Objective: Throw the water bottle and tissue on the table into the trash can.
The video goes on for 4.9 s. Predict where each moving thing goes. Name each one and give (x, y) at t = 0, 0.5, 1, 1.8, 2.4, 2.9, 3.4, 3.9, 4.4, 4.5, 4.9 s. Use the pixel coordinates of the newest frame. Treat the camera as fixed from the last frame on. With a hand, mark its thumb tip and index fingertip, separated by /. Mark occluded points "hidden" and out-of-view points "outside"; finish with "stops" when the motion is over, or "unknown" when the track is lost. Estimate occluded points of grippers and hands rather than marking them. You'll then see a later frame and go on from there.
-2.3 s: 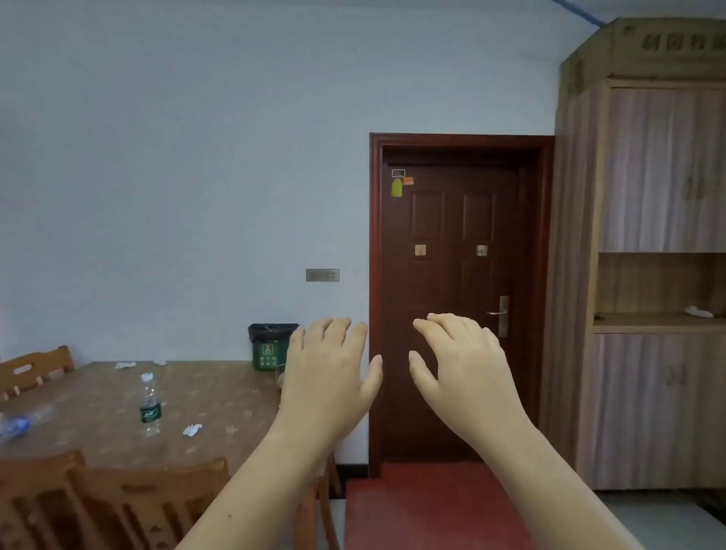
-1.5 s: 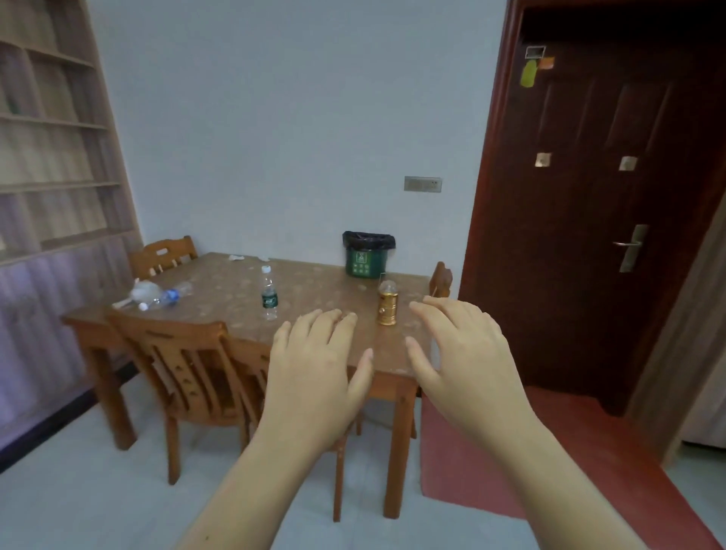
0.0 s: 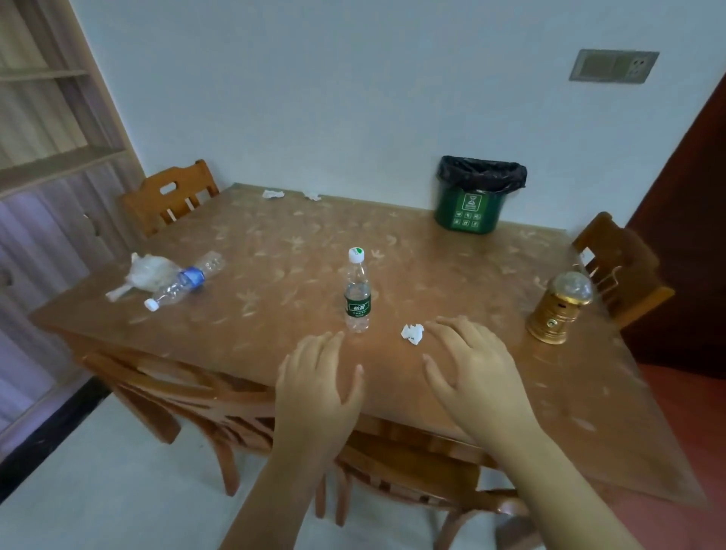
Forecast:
clear water bottle with green label: (357, 295) (357, 295) (357, 295) (365, 294) (379, 299) (425, 332) (673, 431) outside outside outside outside
crumpled white tissue: (413, 333) (413, 333) (413, 333) (410, 338) (419, 306) (484, 333) outside outside outside outside outside
left hand: (356, 364)/(341, 337) (364, 277)/(350, 253) (372, 252)/(361, 237) (366, 261)/(364, 248) (374, 264)/(373, 248) (425, 289)/(427, 265) (712, 378)/(711, 346) outside outside outside outside
right hand: (427, 352)/(428, 327) (422, 302)/(423, 302) (410, 323)/(413, 316) (406, 339)/(407, 335) (413, 309)/(414, 300) (471, 336)/(479, 321) outside outside outside outside outside

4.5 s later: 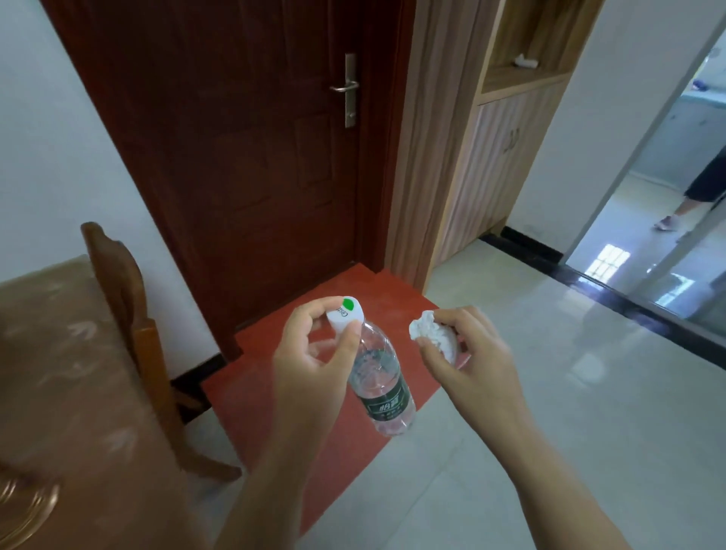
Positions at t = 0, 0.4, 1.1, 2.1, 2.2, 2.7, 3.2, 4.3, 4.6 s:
clear water bottle with green label: (378, 372) (320, 265) (227, 175) outside outside outside outside outside outside
crumpled white tissue: (434, 336) (357, 230) (248, 152) outside outside outside outside outside hidden
left hand: (354, 323)/(347, 301) (296, 230)/(289, 216) (199, 151)/(186, 140) outside outside outside outside outside outside
right hand: (417, 341)/(422, 326) (345, 236)/(348, 221) (240, 160)/(235, 148) outside outside outside outside outside outside

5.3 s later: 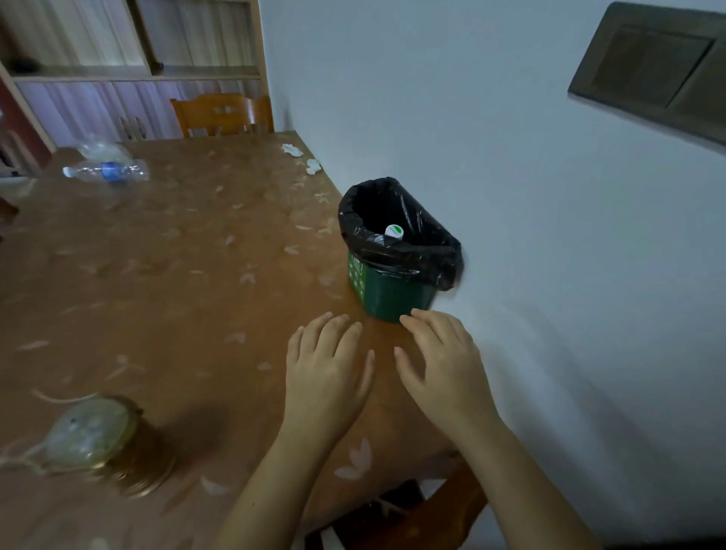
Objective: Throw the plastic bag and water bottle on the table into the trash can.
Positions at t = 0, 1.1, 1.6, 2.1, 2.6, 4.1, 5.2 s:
left hand: (365, 351)/(354, 331) outside unknown
right hand: (400, 345)/(403, 321) outside unknown

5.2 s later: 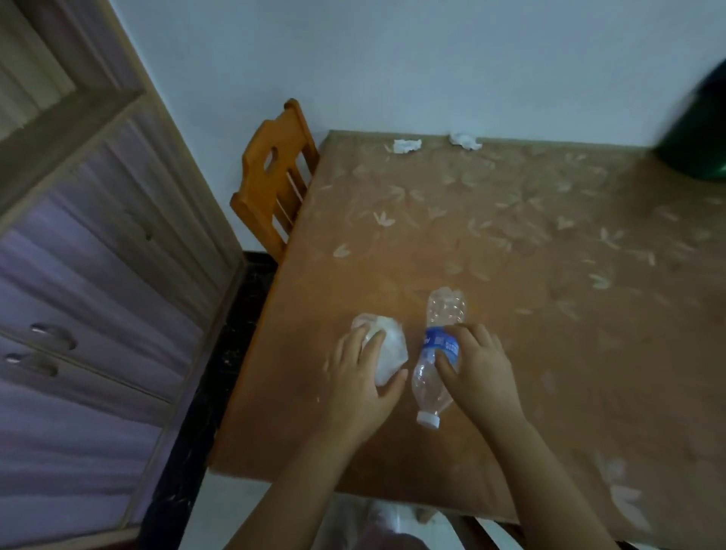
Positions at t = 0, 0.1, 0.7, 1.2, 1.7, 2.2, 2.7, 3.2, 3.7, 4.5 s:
translucent white plastic bag: (382, 345) (382, 345) (385, 339) (389, 342) (407, 355) (443, 405) outside hidden hidden hidden
clear water bottle with blue label: (438, 352) (438, 352) (439, 351) (442, 347) (467, 344) (525, 414) outside hidden hidden hidden
left hand: (401, 369)/(382, 337) (403, 365)/(383, 331) (396, 363)/(391, 334) (392, 338)/(395, 333) (400, 330)/(405, 325) (442, 367)/(446, 363) outside unknown
right hand: (441, 358)/(446, 337) (440, 356)/(447, 334) (417, 361)/(447, 334) (426, 357)/(453, 331) (446, 355)/(480, 324) (493, 433)/(556, 391) outside unknown

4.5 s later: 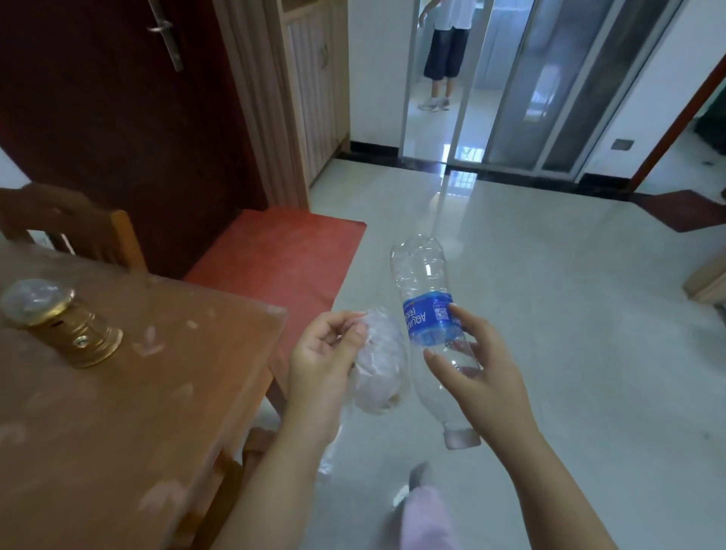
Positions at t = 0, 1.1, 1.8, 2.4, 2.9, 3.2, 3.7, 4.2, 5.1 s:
translucent white plastic bag: (378, 361) (287, 103) (185, 72) (37, 75) outside outside outside outside outside
clear water bottle with blue label: (433, 330) (305, 106) (187, 90) (51, 116) outside outside outside outside outside
left hand: (363, 327)/(365, 318) (272, 105)/(274, 94) (166, 74)/(164, 68) (11, 78)/(9, 72) outside outside outside outside outside
right hand: (424, 352)/(447, 308) (306, 106)/(303, 86) (194, 75)/(179, 61) (59, 91)/(32, 78) outside outside outside outside outside

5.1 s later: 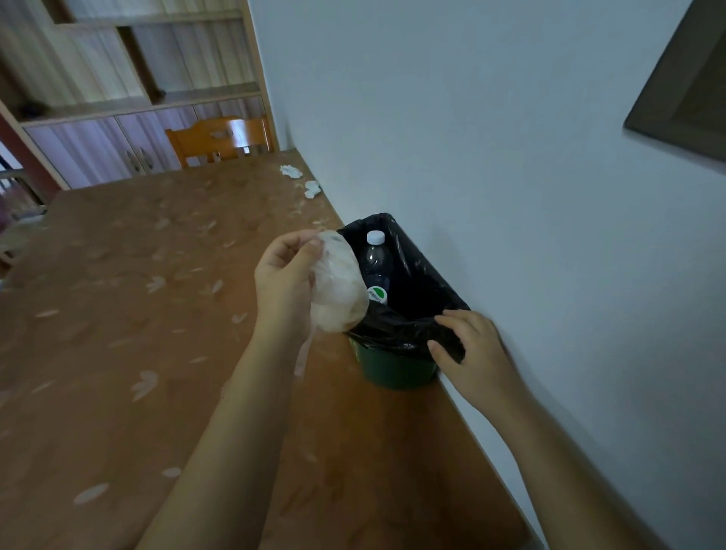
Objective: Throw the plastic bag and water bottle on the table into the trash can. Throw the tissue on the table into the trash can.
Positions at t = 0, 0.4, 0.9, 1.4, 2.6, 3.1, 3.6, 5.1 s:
translucent white plastic bag: (337, 284) (386, 247) (415, 277) (404, 287) hidden hidden hidden hidden
left hand: (317, 245)/(319, 239) (372, 215)/(375, 207) (407, 257)/(411, 248) (397, 340)/(389, 324) outside unknown
right hand: (430, 338)/(434, 313) (429, 338)/(432, 314) (430, 340)/(433, 315) (436, 348)/(437, 325) outside unknown

